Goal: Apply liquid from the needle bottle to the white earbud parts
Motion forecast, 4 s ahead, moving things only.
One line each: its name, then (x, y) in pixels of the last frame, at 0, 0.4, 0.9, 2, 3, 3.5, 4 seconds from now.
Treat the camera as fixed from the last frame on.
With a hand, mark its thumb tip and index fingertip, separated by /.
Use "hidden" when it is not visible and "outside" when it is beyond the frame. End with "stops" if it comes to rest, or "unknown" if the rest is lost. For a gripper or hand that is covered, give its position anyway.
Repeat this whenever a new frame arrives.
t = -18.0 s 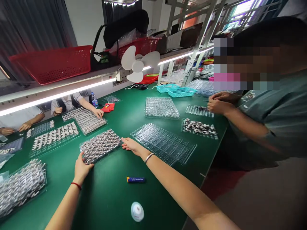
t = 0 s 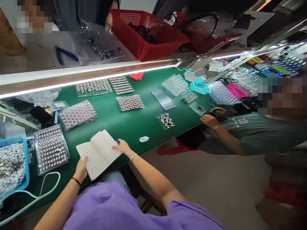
paper notebook: (98, 154) (98, 154) (108, 153) (122, 157) stops
blue pen: (118, 142) (104, 155) (100, 136) (109, 154) stops
left hand: (87, 153)/(88, 152) (84, 156)/(85, 155) (99, 159)/(94, 156) (114, 171)/(110, 165) stops
right hand: (114, 144)/(115, 142) (102, 153)/(103, 148) (101, 130)/(98, 139) (102, 162)/(106, 159) (104, 161)/(109, 159) stops

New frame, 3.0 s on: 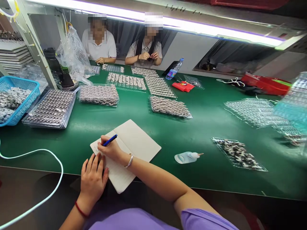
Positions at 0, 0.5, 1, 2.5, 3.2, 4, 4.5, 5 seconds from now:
blue pen: (109, 141) (110, 140) (112, 139) (112, 140) (114, 136) stops
left hand: (106, 168)/(105, 156) (106, 168)/(104, 156) (105, 167)/(104, 156) (105, 167)/(104, 156) (109, 166)/(106, 154) (113, 164)/(109, 149) stops
right hand: (98, 144)/(105, 146) (99, 144)/(106, 146) (101, 142)/(107, 145) (101, 142)/(107, 145) (102, 138)/(108, 141) (103, 140)/(109, 143) stops

